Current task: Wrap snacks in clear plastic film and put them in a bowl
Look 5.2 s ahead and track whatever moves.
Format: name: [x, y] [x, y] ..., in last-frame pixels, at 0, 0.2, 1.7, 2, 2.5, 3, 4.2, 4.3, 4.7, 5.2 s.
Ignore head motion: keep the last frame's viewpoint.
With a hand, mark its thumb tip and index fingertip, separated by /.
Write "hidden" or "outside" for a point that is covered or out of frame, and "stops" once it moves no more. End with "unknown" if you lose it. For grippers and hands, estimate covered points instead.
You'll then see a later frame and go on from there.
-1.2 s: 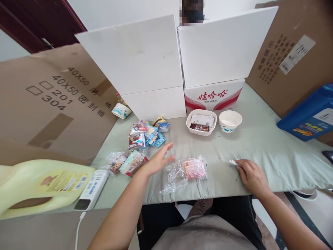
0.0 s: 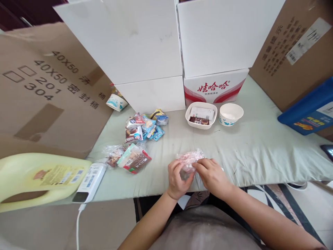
pink snack packet: [191, 160] [192, 162] [192, 162] [192, 163] [193, 162] [193, 168] [202, 115] stops
clear plastic film: [189, 159] [190, 160] [188, 174] [191, 177] [191, 178] [192, 174] [190, 170] [191, 167] [190, 164] [192, 163]
left hand: [191, 171]/[184, 163] [193, 170]/[189, 159] [173, 180]/[179, 179] [179, 165]/[184, 155] [190, 167]/[190, 156] [189, 176]/[191, 163] [183, 140]/[184, 140] [171, 150]/[173, 151] [147, 188]/[159, 177] [165, 169]/[165, 172]
right hand: [200, 169]/[193, 165] [206, 166]/[199, 163] [208, 196]/[206, 193] [197, 197]/[196, 195] [202, 165]/[200, 155] [200, 170]/[200, 157] [203, 167]/[201, 159] [207, 166]/[204, 160] [225, 194]/[213, 182] [217, 169]/[213, 167]

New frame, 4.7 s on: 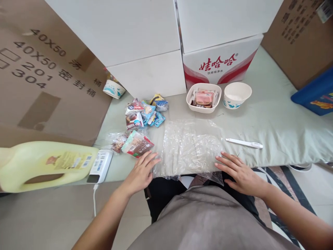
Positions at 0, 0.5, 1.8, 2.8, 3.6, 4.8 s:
clear plastic film: [191, 149] [193, 148] [192, 139] [192, 140] [192, 147] [205, 160]
left hand: [150, 170]/[161, 161] [166, 153]/[167, 156] [197, 162]/[199, 151] [168, 155]/[174, 151] [167, 145]/[167, 138] [197, 153]/[199, 145]
right hand: [225, 176]/[214, 165] [219, 153]/[215, 151] [202, 133]/[201, 122] [220, 155]/[216, 146] [217, 141]/[215, 137] [227, 184]/[217, 182]

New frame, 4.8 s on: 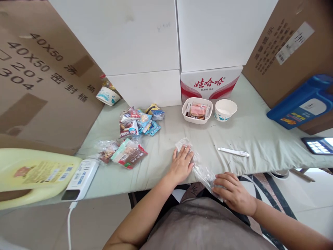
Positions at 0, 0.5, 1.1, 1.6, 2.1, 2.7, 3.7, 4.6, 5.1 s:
clear plastic film: [200, 169] [192, 156] [187, 158] [191, 156] [189, 152] [190, 151] [187, 156] [222, 108] hidden
left hand: [192, 162]/[193, 153] [184, 171]/[187, 156] [183, 162]/[185, 156] [188, 159]/[188, 155] [184, 157]/[187, 154] [183, 159]/[189, 152] [173, 153]/[174, 150] [178, 153]/[179, 151] [179, 154]/[182, 153]
right hand: [222, 191]/[212, 190] [198, 155]/[188, 150] [187, 147]/[183, 142] [190, 144]/[190, 134] [189, 179]/[186, 164] [191, 159]/[189, 159] [182, 169]/[180, 150] [222, 109]/[222, 109] [217, 97]/[218, 101]

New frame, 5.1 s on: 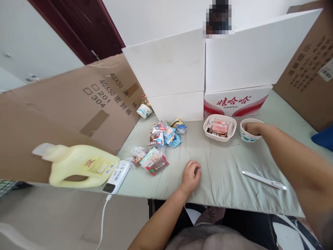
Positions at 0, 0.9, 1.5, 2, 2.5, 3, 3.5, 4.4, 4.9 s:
white utility knife: [264, 180] [246, 177] [234, 178] [221, 180] [267, 180] stops
brown snack packet with red and green trim: [156, 162] [181, 166] [204, 178] [208, 179] [207, 178] [209, 179] [204, 179] [220, 129] [220, 127]
clear plastic film: [157, 160] [183, 162] [202, 176] [209, 178] [204, 178] [210, 179] [211, 192] [212, 177] [212, 177]
left hand: [198, 170]/[201, 169] [181, 170]/[180, 162] [202, 191]/[204, 185] [204, 183]/[200, 178] [187, 187]/[188, 187] [198, 180]/[200, 176] [199, 183]/[202, 181] [201, 189]/[200, 176] [202, 189]/[200, 176]
right hand: [241, 115]/[243, 118] [250, 182]/[247, 176] [217, 191]/[212, 181] [227, 184]/[218, 179] [243, 198]/[237, 190] [230, 181]/[228, 175] [210, 190]/[201, 183] [223, 125]/[220, 128] [221, 136]/[219, 131]

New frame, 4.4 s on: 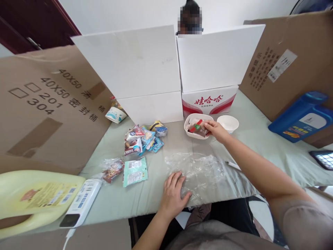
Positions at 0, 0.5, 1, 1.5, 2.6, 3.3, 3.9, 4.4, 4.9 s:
clear plastic film: [196, 176] [196, 176] [192, 178] [193, 178] [191, 172] [189, 175] [191, 171] [192, 173] [194, 180]
left hand: [187, 191]/[185, 178] [188, 191]/[185, 178] [177, 190]/[176, 175] [170, 197]/[173, 199] [194, 186]/[193, 167] [163, 191]/[168, 186] [165, 167]/[166, 165] [190, 179]/[188, 165] [190, 183]/[188, 177]
right hand: [202, 123]/[200, 127] [201, 134]/[198, 130] [208, 174]/[206, 153] [224, 188]/[220, 189] [217, 153]/[216, 151] [217, 189]/[211, 181] [216, 167]/[216, 167] [194, 193]/[192, 169] [224, 204]/[218, 185]

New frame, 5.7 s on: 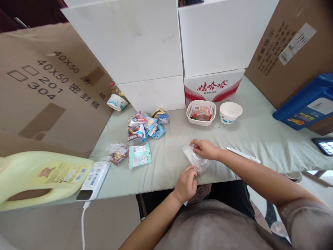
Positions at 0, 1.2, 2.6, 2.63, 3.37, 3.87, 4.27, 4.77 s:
white utility knife: [243, 155] [243, 155] [243, 155] [243, 155] [243, 155] [243, 155] [238, 153] [229, 151]
clear plastic film: [195, 158] [200, 162] [197, 157] [197, 156] [226, 110] hidden hidden hidden
mint green and red snack bundle: [140, 155] [140, 155] [140, 155] [140, 155] [140, 155] [140, 155] [140, 154] [196, 156]
left hand: [192, 178]/[199, 178] [195, 161]/[200, 155] [192, 158]/[190, 156] [192, 158]/[190, 156] [189, 157]/[190, 153] [187, 155]/[189, 153] [140, 155]/[133, 152] [198, 169]/[201, 164]
right hand: [195, 149]/[190, 145] [207, 184]/[199, 172] [202, 146]/[201, 146] [203, 145]/[201, 144] [227, 111]/[225, 110] [222, 106]/[226, 110] [241, 150]/[241, 146] [230, 153]/[228, 150]

